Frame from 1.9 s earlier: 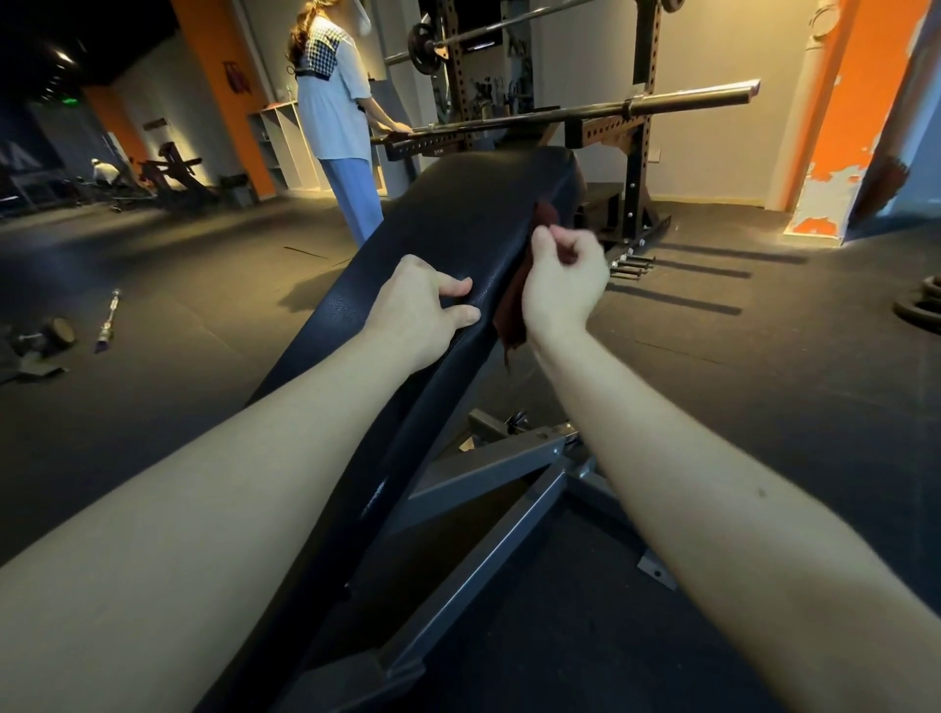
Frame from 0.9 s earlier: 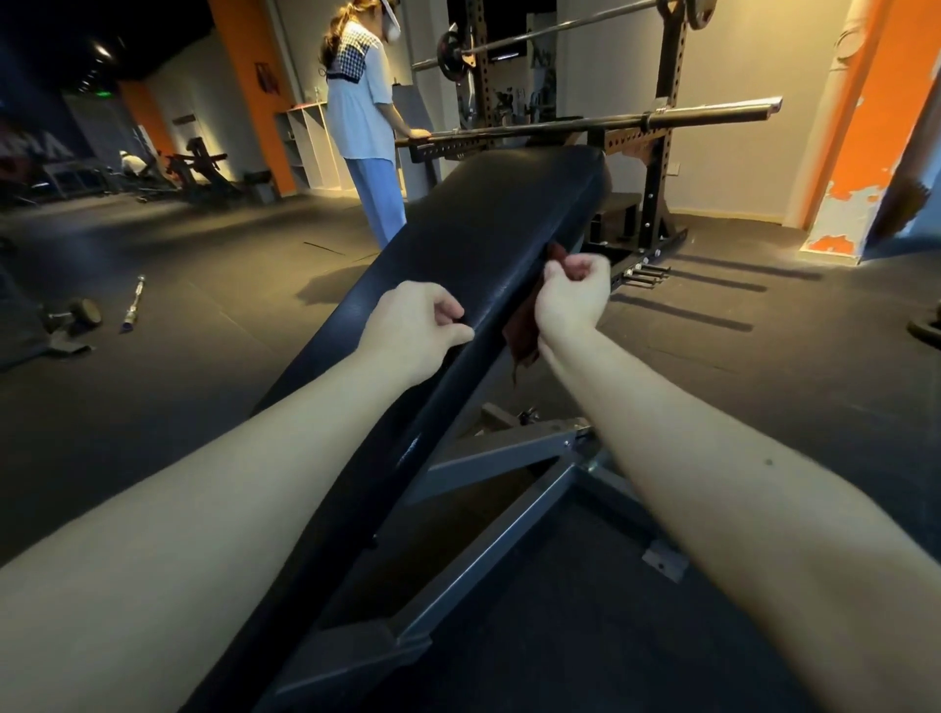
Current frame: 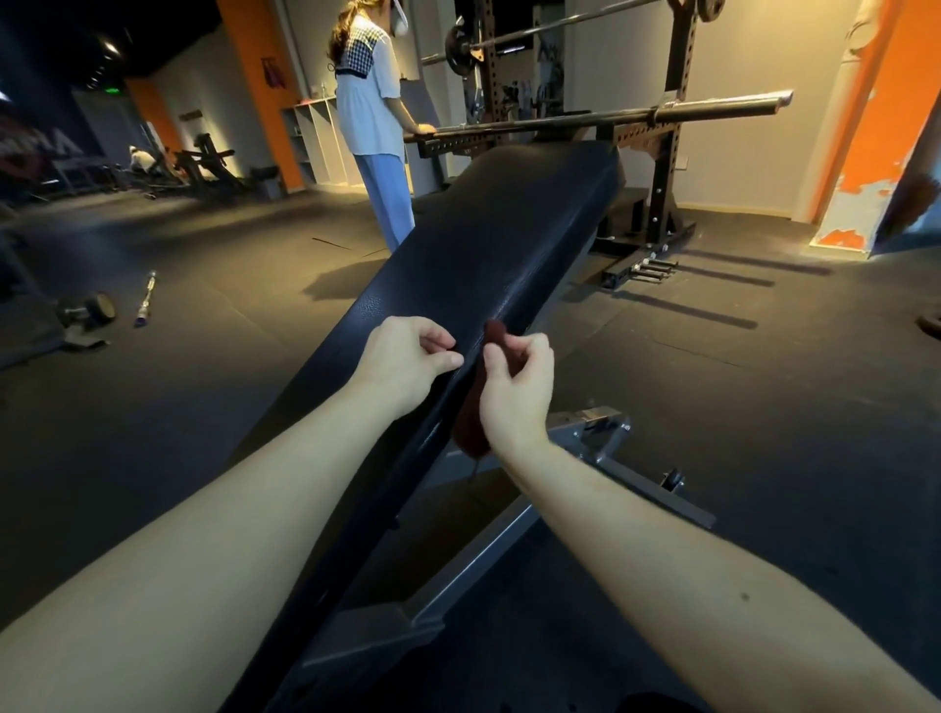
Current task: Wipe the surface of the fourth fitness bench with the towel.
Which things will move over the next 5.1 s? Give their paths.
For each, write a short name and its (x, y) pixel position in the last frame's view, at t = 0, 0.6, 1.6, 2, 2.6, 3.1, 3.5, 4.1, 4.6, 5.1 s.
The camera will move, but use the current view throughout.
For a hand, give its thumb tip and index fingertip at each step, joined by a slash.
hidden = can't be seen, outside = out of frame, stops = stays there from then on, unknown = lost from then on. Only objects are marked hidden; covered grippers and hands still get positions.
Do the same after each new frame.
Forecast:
dark brown towel: (475, 397) (470, 419) (469, 402) (496, 333) (471, 381) (411, 499) (439, 454) (420, 497) stops
left hand: (459, 356)/(452, 343) (428, 416)/(415, 402) (425, 414)/(417, 400) (424, 412)/(418, 396) (409, 431)/(407, 415) (396, 456)/(387, 443) stops
right hand: (492, 349)/(498, 350) (491, 373)/(496, 377) (482, 357)/(494, 361) (514, 279)/(522, 280) (489, 329)/(499, 330) (423, 454)/(434, 458) (456, 407)/(464, 418) (432, 447)/(443, 457) stops

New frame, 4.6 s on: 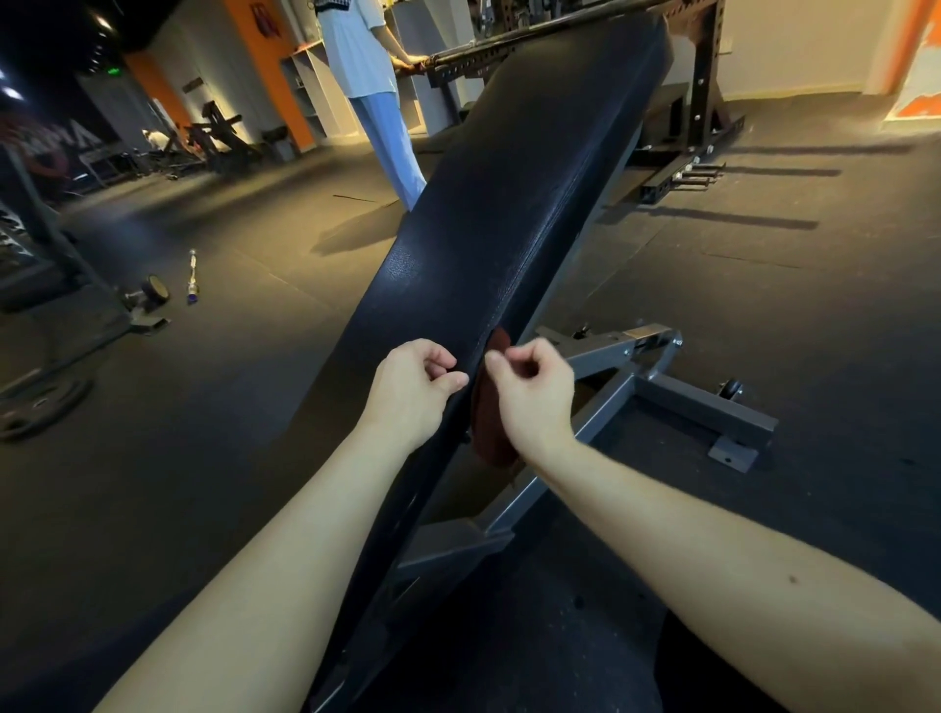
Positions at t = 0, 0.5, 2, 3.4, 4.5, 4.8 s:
dark brown towel: (488, 403) (492, 407) (531, 495) (525, 336) (498, 395) (522, 340)
left hand: (460, 372)/(451, 364) (461, 373)/(452, 364) (469, 470)/(482, 481) (436, 419)/(422, 374) stops
right hand: (494, 354)/(504, 366) (496, 356)/(504, 369) (569, 472)/(564, 431) (518, 330)/(530, 314) (482, 387)/(483, 376) (510, 335)/(516, 324)

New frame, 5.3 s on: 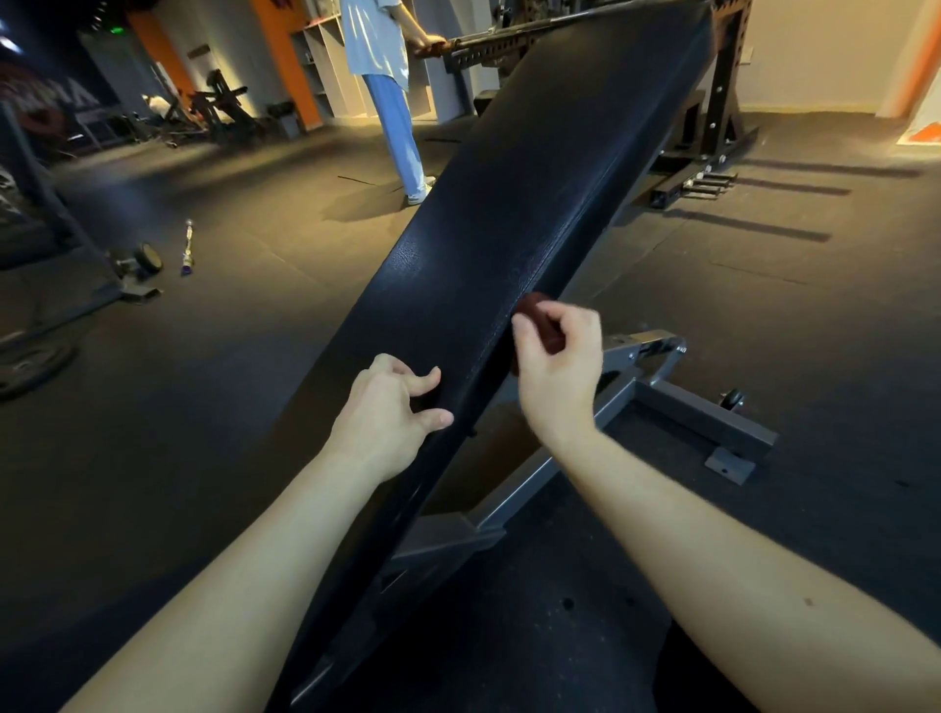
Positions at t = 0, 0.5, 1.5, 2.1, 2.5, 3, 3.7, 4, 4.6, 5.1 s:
dark brown towel: (538, 326) (538, 302) (442, 468) (429, 475) (480, 392) (466, 410) (446, 538) (439, 553) (427, 613) (444, 616)
left hand: (446, 409)/(431, 362) (444, 410)/(432, 364) (395, 478)/(388, 456) (397, 479)/(386, 464) (395, 479)/(388, 464) (390, 484)/(390, 464) (389, 485)/(389, 466) (386, 487)/(388, 466) (399, 599)/(396, 574) (414, 620)/(412, 610)
right hand: (522, 322)/(533, 315) (524, 291)/(537, 280) (437, 460)/(444, 444) (420, 467)/(428, 452) (478, 378)/(493, 366) (466, 393)/(482, 381) (440, 512)/(436, 508) (436, 524)/(431, 522) (419, 565)/(408, 573) (433, 575)/(438, 571)

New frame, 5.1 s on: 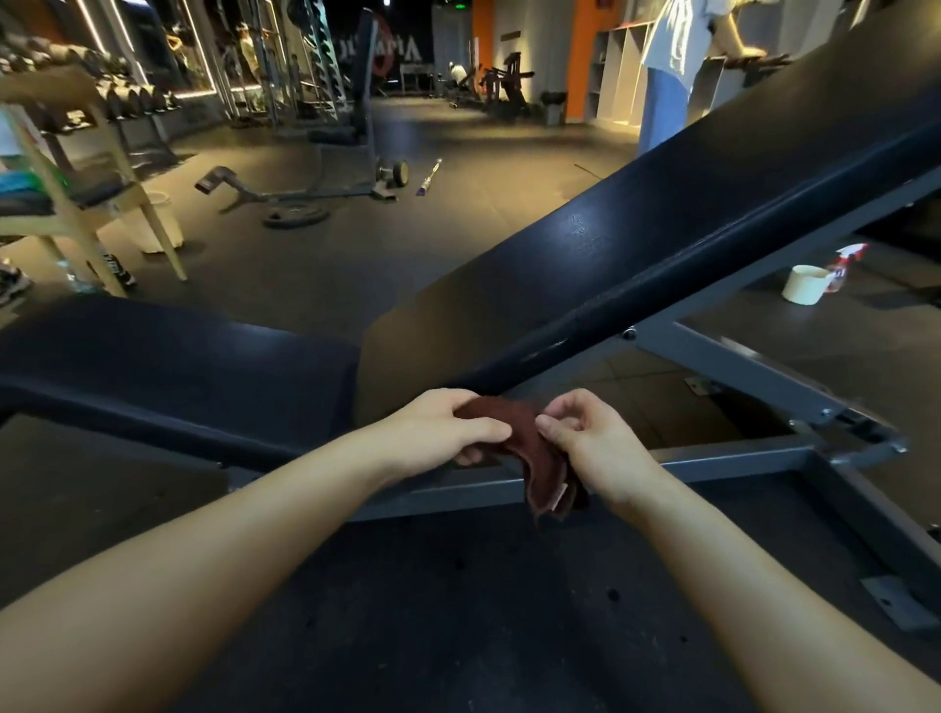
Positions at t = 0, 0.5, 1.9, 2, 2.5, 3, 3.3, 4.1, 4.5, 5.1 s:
dark brown towel: (532, 448) (472, 456) (592, 367) (583, 368) (552, 374) (554, 376) (482, 418) (561, 380) (565, 398) (576, 389)
left hand: (511, 426)/(509, 425) (492, 398)/(466, 428) (471, 351)/(467, 332) (472, 360)/(470, 342) (446, 373)/(456, 351) stops
right hand: (540, 414)/(544, 416) (484, 451)/(484, 444) (618, 329)/(648, 302) (612, 324)/(628, 306) (598, 320)/(605, 313) (571, 332)/(578, 328) (512, 365)/(517, 363) (568, 341)/(573, 340) (593, 333)/(596, 337) (608, 324)/(597, 336)

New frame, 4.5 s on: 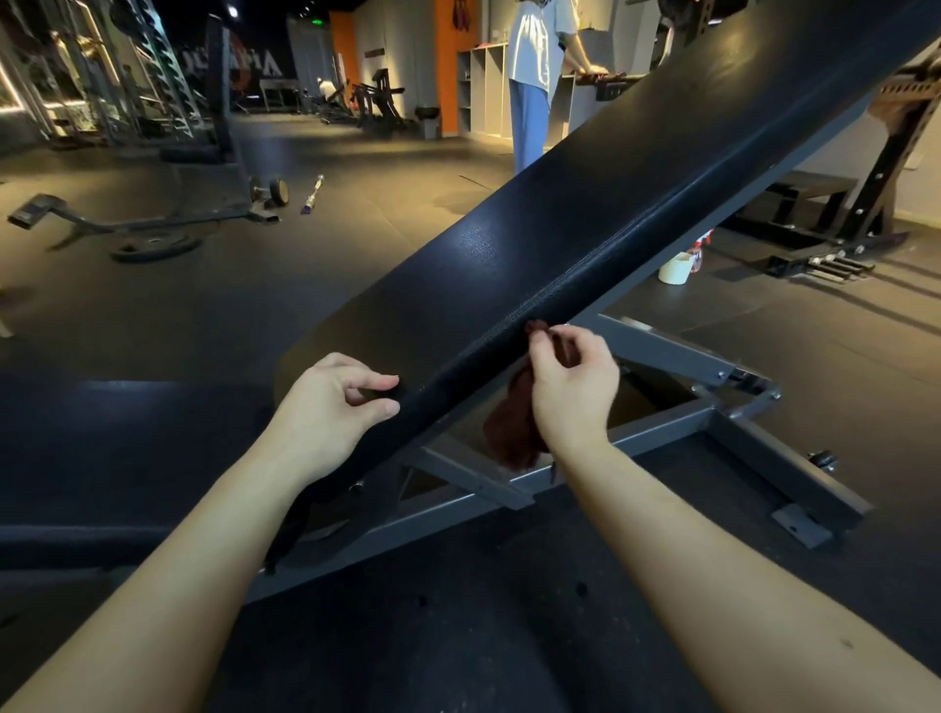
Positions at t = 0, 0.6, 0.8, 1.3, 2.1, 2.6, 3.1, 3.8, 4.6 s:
dark brown towel: (519, 404) (528, 394) (459, 453) (479, 442) (490, 378) (392, 480) (422, 445) (380, 452) (389, 463)
left hand: (396, 401)/(398, 379) (395, 399)/(399, 380) (396, 400)/(398, 380) (395, 399)/(397, 379) (367, 418)/(369, 394) (342, 441)/(335, 427) (334, 446)/(323, 436) (326, 455)/(314, 442) (314, 461)/(307, 445)
right hand: (536, 333)/(540, 338) (550, 322)/(541, 336) (484, 369)/(477, 386) (496, 359)/(488, 373) (493, 349)/(518, 340) (394, 448)/(412, 446) (423, 418)/(433, 401) (388, 448)/(371, 419) (410, 424)/(422, 417)

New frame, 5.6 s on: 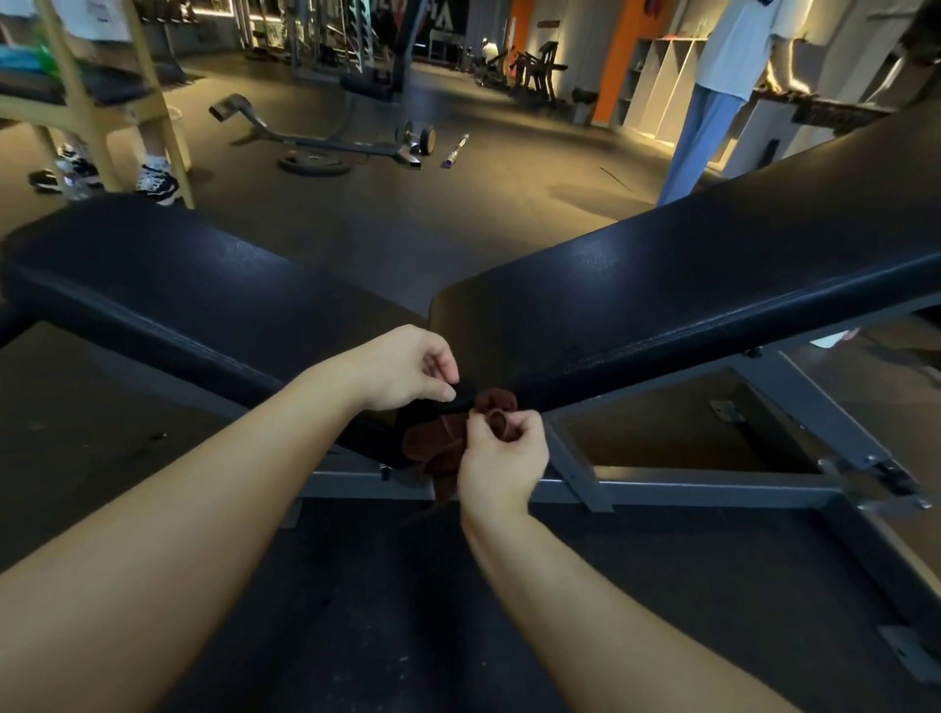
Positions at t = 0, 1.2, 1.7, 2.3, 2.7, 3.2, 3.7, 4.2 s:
dark brown towel: (450, 440) (659, 328) (636, 350) (936, 212) hidden hidden outside outside
left hand: (455, 395)/(456, 383) (518, 389)/(511, 366) (522, 371)/(532, 356) (863, 223)/(829, 241) unknown
right hand: (477, 416)/(487, 428) (690, 331)/(665, 296) (665, 360)/(646, 327) outside unknown

